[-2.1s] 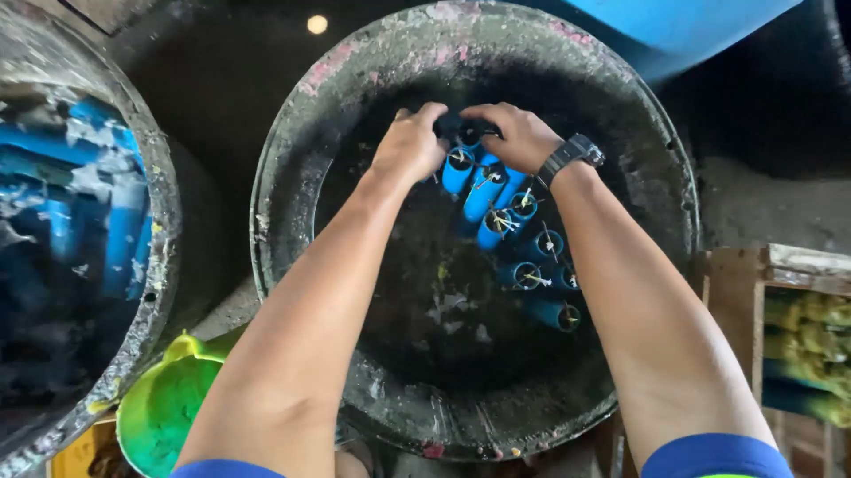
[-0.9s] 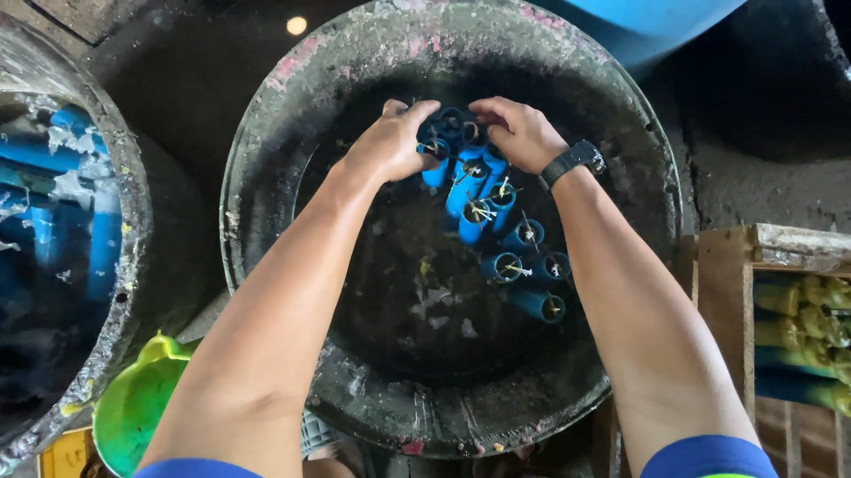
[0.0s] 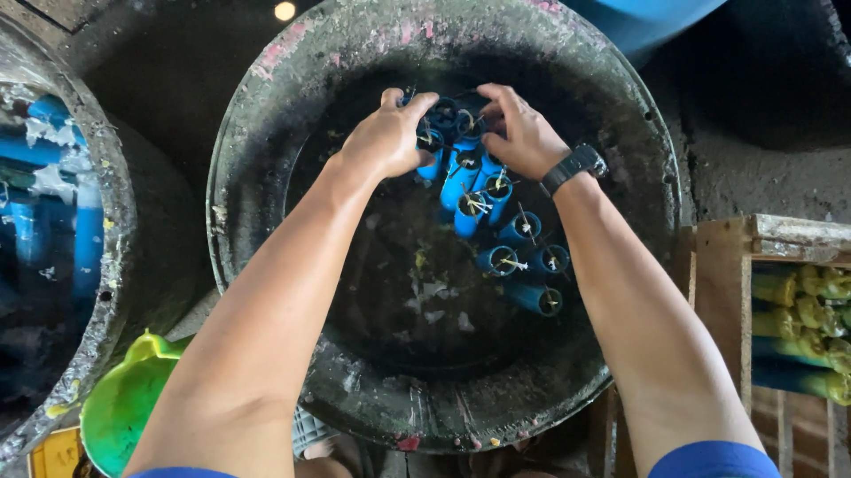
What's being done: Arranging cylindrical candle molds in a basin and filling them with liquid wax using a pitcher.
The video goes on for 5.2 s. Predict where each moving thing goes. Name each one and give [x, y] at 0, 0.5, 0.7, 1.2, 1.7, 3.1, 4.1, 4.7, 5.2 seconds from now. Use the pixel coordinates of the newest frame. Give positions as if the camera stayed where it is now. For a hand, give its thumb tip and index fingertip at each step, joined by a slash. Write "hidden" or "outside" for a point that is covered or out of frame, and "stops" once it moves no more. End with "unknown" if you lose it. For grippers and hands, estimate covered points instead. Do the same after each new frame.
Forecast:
left hand: [428, 162]/[432, 95] [426, 159]/[432, 95] [427, 159]/[431, 96] [427, 160]/[430, 96] [427, 160]/[431, 95] [429, 162]/[435, 100] [419, 130]/[424, 75] [407, 118]/[415, 79] [401, 122]/[420, 77]
right hand: [484, 136]/[482, 87] [480, 168]/[472, 160] [472, 161]/[475, 157] [477, 164]/[476, 159] [479, 177]/[477, 173] [484, 164]/[473, 144] [489, 141]/[476, 108] [486, 141]/[476, 115] [481, 138]/[475, 121]

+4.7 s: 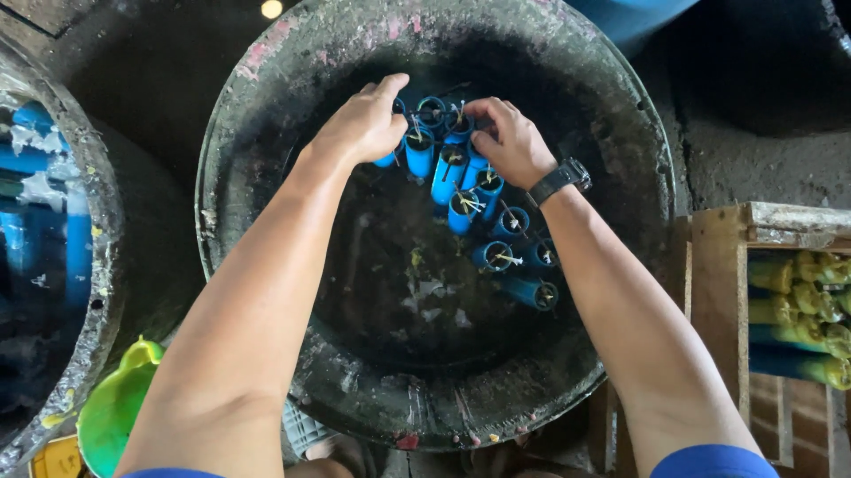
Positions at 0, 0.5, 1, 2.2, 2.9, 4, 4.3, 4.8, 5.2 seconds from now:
left hand: [395, 115]/[402, 75] [389, 119]/[408, 73] [394, 127]/[415, 79] [394, 119]/[406, 80] [393, 114]/[417, 92] [408, 115]/[428, 93] stops
right hand: [477, 135]/[465, 110] [471, 132]/[465, 115] [475, 130]/[466, 106] [477, 131]/[469, 111] [477, 134]/[466, 111] [464, 121]/[461, 93] [475, 112]/[473, 91] [476, 158]/[486, 109] [475, 161]/[485, 117]

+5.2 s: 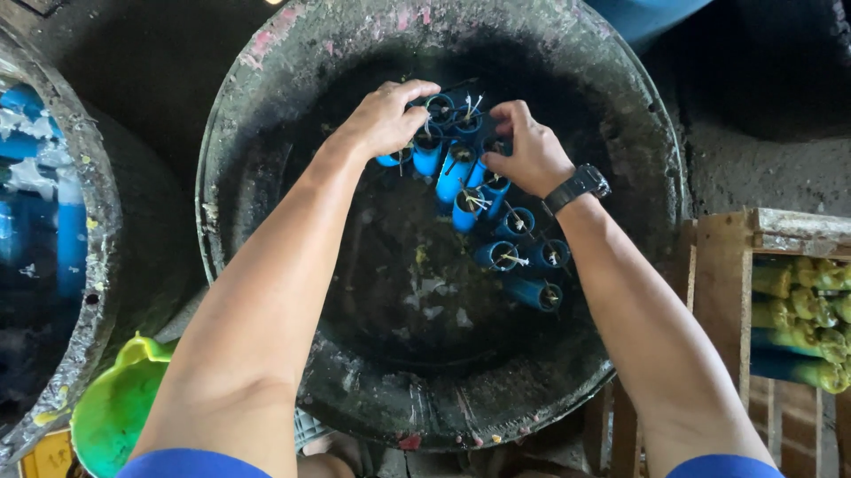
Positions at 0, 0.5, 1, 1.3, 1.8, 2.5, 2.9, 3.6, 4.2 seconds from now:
right hand: [483, 159]/[494, 114] [486, 159]/[492, 111] [489, 164]/[489, 123] [489, 170]/[482, 132] [488, 162]/[482, 117] [489, 158]/[497, 128] [488, 156]/[499, 130] [484, 146]/[491, 132] [494, 145]/[491, 129]

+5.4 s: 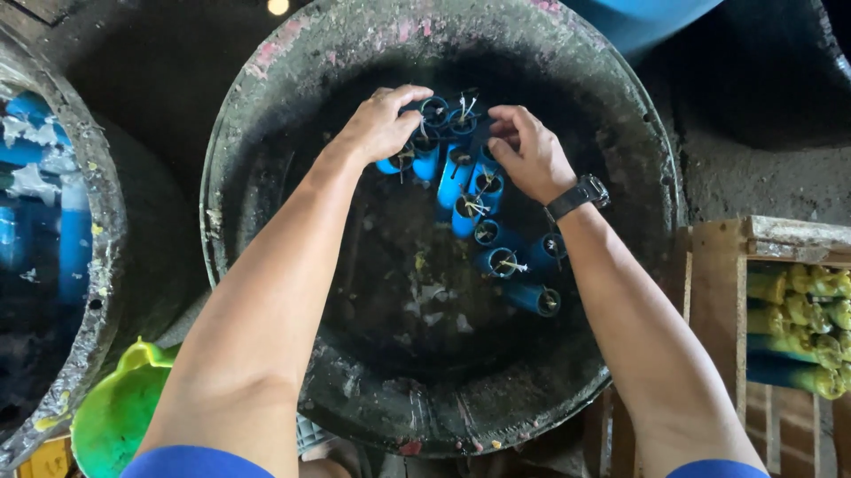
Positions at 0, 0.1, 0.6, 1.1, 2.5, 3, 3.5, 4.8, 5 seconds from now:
blue cylindrical candle mold: [503, 137] [501, 136] [486, 125] hidden hidden hidden hidden hidden hidden
right hand: [493, 142]/[491, 112] [492, 141]/[489, 110] [469, 131]/[468, 86] [448, 127]/[444, 99] [451, 130]/[444, 106] [454, 131]/[445, 109] [455, 131]/[446, 107] [463, 131]/[451, 111] [463, 132]/[453, 111]

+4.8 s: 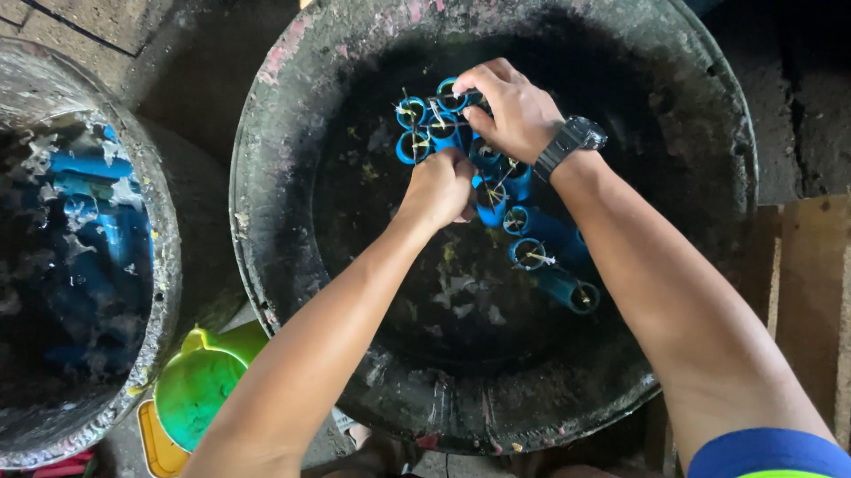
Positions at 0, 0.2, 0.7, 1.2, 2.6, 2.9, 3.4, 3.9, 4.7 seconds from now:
left hand: [464, 160]/[475, 175] [465, 167]/[477, 181] [457, 179]/[465, 189] [461, 175]/[453, 174] [460, 166]/[467, 165] [462, 174]/[473, 169] [467, 176]/[478, 169] [473, 187]/[483, 166] [466, 172]/[477, 160]

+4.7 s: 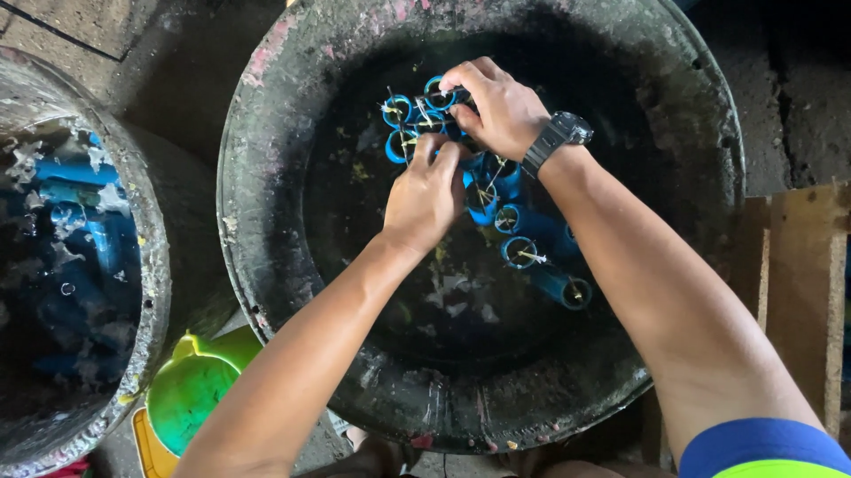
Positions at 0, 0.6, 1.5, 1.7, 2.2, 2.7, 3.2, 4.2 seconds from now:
blue cylindrical candle mold: [440, 93] [440, 93] [442, 94] [451, 94] [451, 97] [455, 100] [470, 101] hidden
left hand: [454, 170]/[465, 157] [491, 207]/[477, 178] [498, 203]/[490, 204] [451, 127]/[446, 114] [443, 102]/[456, 54] [458, 122]/[468, 47] [483, 140]/[477, 48] [500, 148]/[513, 95]
right hand: [459, 110]/[447, 87] [461, 110]/[446, 88] [461, 109]/[448, 88] [467, 108]/[451, 88] [454, 109]/[444, 82] [469, 94]/[460, 71] [484, 76]/[481, 67] [533, 28]/[513, 40]

